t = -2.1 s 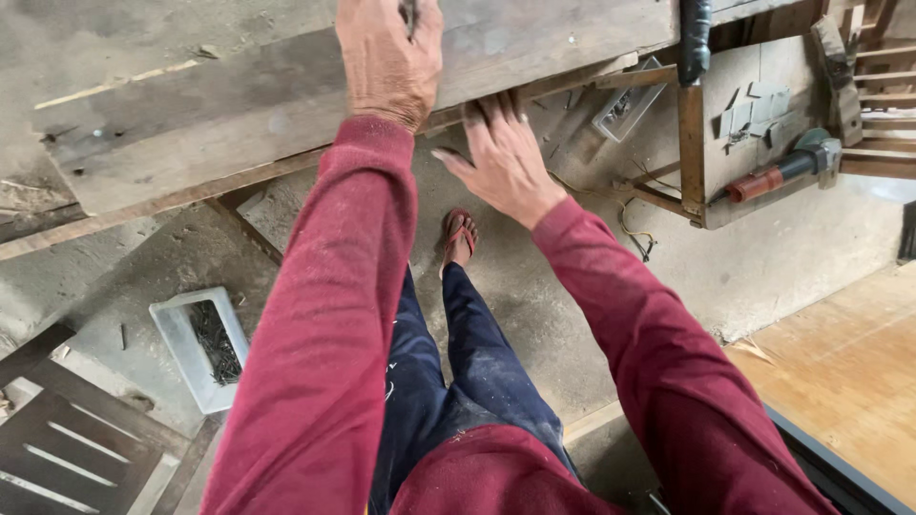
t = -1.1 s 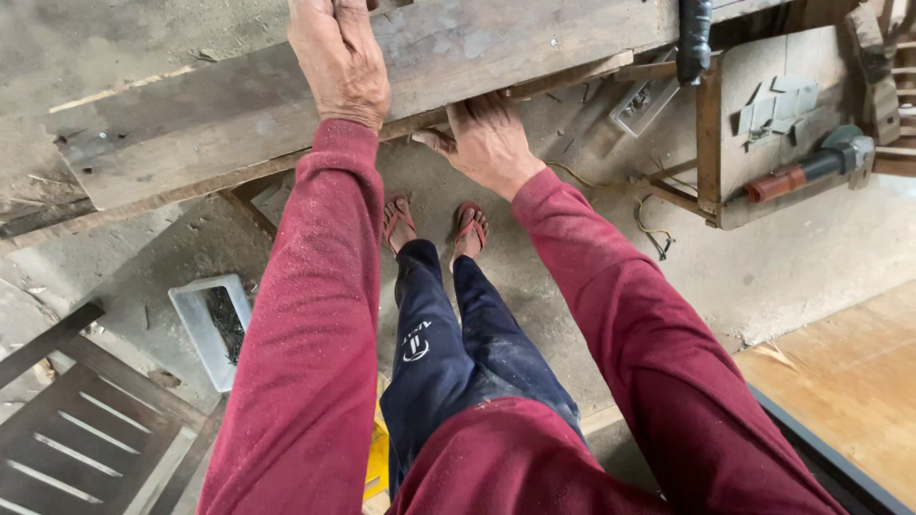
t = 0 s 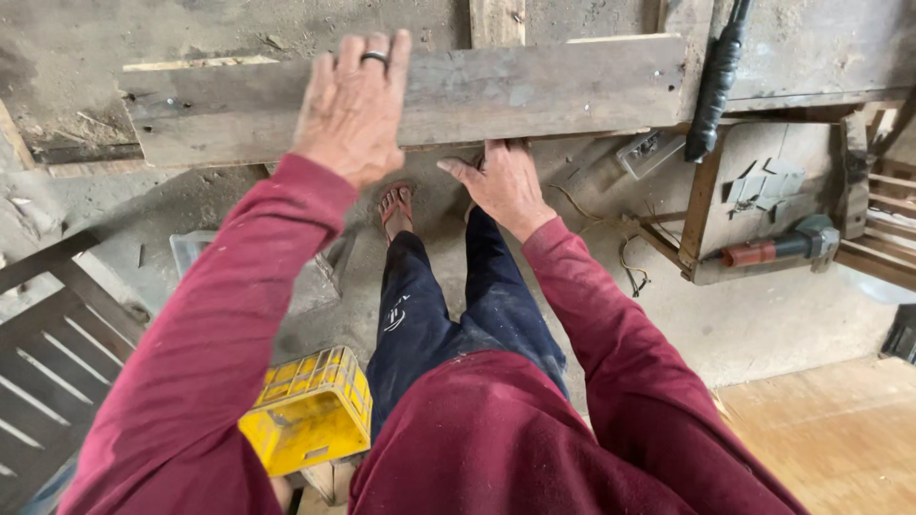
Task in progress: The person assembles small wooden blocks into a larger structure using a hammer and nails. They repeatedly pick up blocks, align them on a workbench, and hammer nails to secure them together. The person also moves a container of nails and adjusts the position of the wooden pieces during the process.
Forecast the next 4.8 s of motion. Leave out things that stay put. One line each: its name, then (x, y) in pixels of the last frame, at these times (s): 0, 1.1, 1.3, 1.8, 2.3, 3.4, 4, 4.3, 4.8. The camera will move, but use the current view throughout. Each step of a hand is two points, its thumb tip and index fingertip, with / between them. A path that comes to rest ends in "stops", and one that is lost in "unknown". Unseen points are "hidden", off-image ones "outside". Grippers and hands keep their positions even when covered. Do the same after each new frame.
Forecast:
grey wooden plank with blocks: (408, 100) (417, 96) (415, 97) (387, 116) stops
claw hammer with black grip: (723, 64) (723, 64) (723, 64) (723, 64) (742, 40) (503, 217) (483, 221) (532, 232) (795, 421)
steel nail: hidden hidden hidden hidden (473, 103) (401, 109) (397, 110) (412, 105) (412, 105)
left hand: (390, 145)/(389, 27) (371, 152)/(368, 47) (375, 156)/(368, 44) (411, 98)/(411, 82) (437, 98)/(432, 76) (442, 108)/(445, 95) (437, 103)/(444, 94) (375, 25)/outside (371, 24)/(363, 6)
right hand: (446, 161)/(485, 116) (438, 159)/(478, 55) (434, 157)/(477, 52) (597, 147)/(594, 127) (719, 80)/(742, 76) (487, 281)/(487, 276) (480, 279)/(480, 281) (499, 295)/(500, 290) (637, 393)/(590, 324)

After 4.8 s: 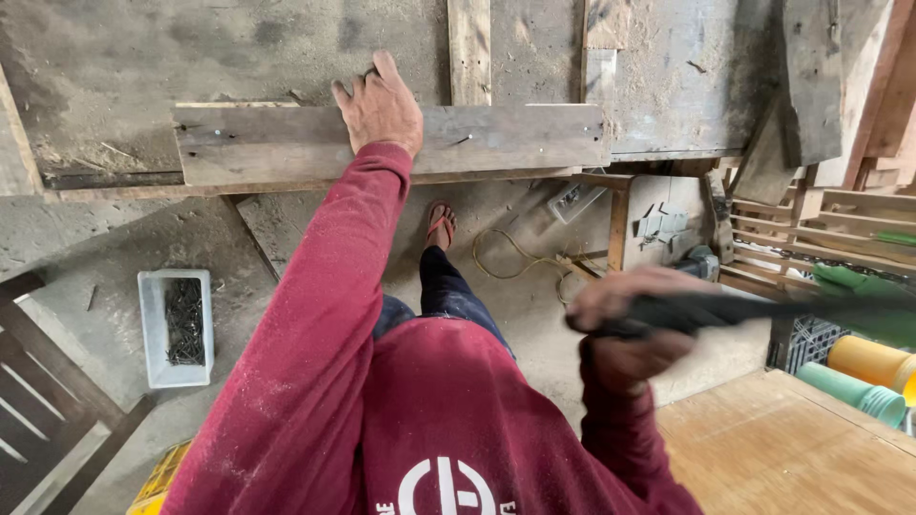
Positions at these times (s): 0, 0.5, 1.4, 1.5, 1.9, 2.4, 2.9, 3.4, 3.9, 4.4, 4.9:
claw hammer with black grip: (759, 310) (804, 331) (510, 224) (552, 196) (512, 213) (370, 269) (210, 386) (122, 377) (81, 387) (270, 320) (511, 289)
steel nail: hidden hidden hidden hidden hidden hidden hidden hidden hidden (209, 251) (398, 185)
left hand: (391, 80)/(385, 67) (394, 79)/(385, 58) (404, 74)/(386, 52) (406, 75)/(388, 56) (395, 79)/(381, 57) (312, 171)/(291, 156) (160, 383)/(147, 385) (181, 350)/(180, 347) (138, 388)/(125, 386) (209, 263)/(199, 257) (410, 190)/(407, 183)
right hand: (659, 318)/(615, 282) (678, 314)/(643, 290) (506, 265)/(504, 275) (539, 275)/(532, 276) (502, 258)/(503, 269) (454, 270)/(457, 272) (340, 362)/(350, 349) (258, 365)/(274, 362) (252, 375)/(272, 366) (392, 332)/(399, 312) (496, 307)/(502, 306)

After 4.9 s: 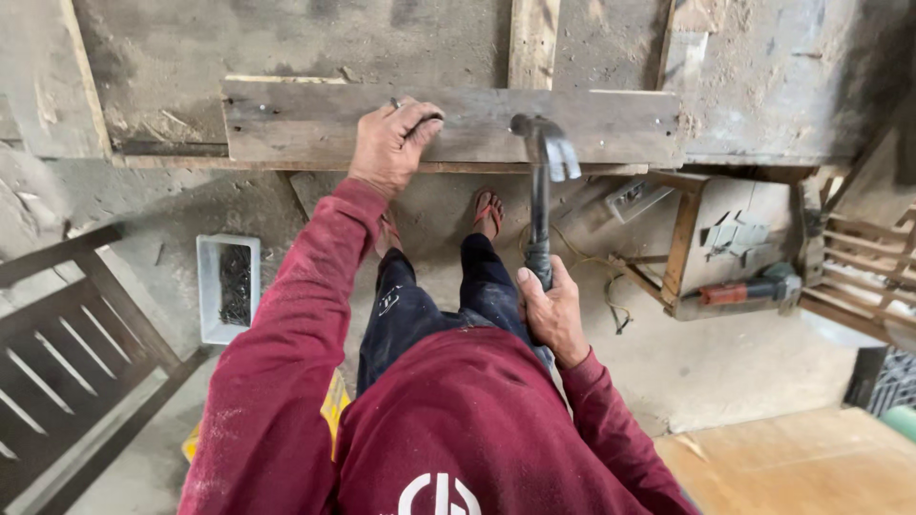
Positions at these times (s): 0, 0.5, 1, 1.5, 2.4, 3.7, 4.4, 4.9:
claw hammer with black grip: (540, 217) (534, 217) (526, 218) (504, 215) (581, 231) (584, 141) (560, 185) (491, 190)
steel nail: (431, 117) (417, 93) (420, 94) (427, 105) (419, 107) (419, 107) hidden hidden
left hand: (443, 123)/(440, 115) (423, 100)/(426, 93) (433, 105)/(428, 90) (435, 116)/(436, 100) (359, 41)/(349, 25) (358, 34)/(352, 34) (359, 23)/(356, 35) (372, 19)/(364, 27)
right hand: (520, 268)/(526, 269) (514, 265)/(516, 268) (505, 261)/(511, 266) (485, 256)/(491, 259) (487, 277)/(481, 260) (481, 231)/(480, 240) (469, 253)/(474, 250) (478, 230)/(479, 243)

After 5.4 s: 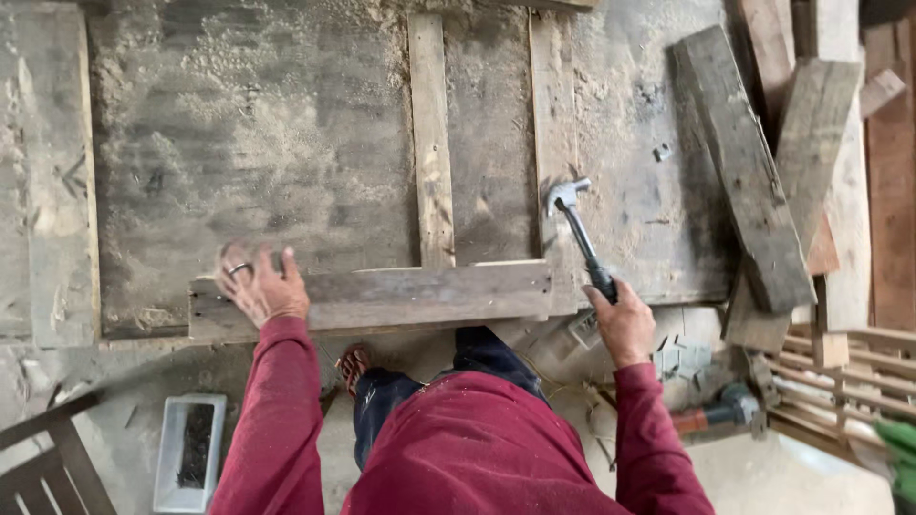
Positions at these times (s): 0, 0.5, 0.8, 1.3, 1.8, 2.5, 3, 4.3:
grey wooden plank with blocks: (375, 299) (378, 305) (376, 256) (418, 69) (419, 15) (248, 121) hidden hidden
claw hammer with black grip: (584, 246) (572, 261) (572, 261) (572, 261) (572, 261) (572, 261) hidden hidden
left hand: (288, 249)/(260, 246) (292, 300)/(260, 338) (322, 280)/(301, 280) (327, 68)/(342, 74) (337, 48)/(336, 54) (359, 311)/(361, 290) outside outside
right hand: (584, 290)/(606, 280) (552, 260)/(539, 267) (553, 234)/(550, 232) (571, 58)/(563, 48) (565, 52)/(576, 27) (326, 298)/(318, 298) (347, 379)/(348, 377) outside

